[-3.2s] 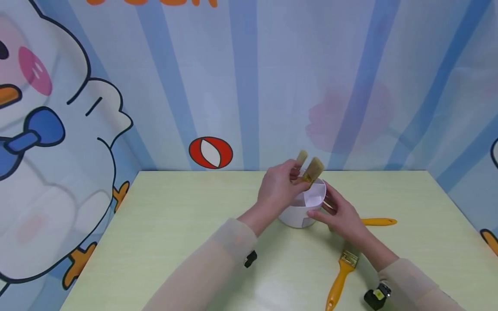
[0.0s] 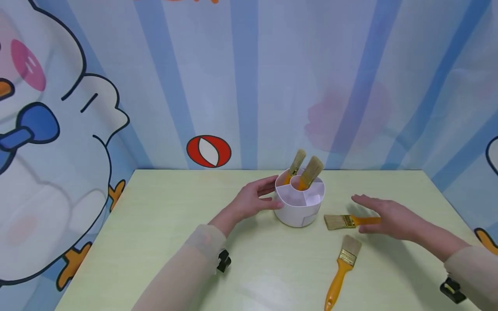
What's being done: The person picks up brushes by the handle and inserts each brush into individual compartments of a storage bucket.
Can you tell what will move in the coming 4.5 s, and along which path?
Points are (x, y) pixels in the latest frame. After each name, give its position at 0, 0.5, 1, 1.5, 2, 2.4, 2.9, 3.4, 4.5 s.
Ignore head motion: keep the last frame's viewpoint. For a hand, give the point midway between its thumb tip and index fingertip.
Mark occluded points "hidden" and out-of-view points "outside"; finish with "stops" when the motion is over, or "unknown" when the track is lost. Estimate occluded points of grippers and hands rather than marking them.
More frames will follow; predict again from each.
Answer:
paintbrush with orange handle: (360, 221) (358, 222) (358, 222) (357, 222) (355, 220) (355, 215) (361, 212) (333, 201) (291, 170)
right hand: (345, 210) (345, 216) (344, 217) (345, 216) (345, 216) (346, 212) (351, 208) (326, 197) (289, 169)

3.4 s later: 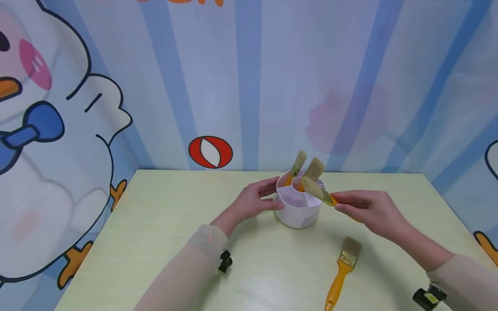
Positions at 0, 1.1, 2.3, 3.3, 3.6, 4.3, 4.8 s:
paintbrush with orange handle: (334, 202) (292, 170) (283, 188) (281, 197) (283, 192) stops
left hand: (280, 188) (280, 188) (280, 188) (280, 190) (278, 190) (275, 198) (279, 198)
right hand: (327, 198) (290, 170) (282, 187) (287, 191) (298, 193) (322, 199) (327, 214)

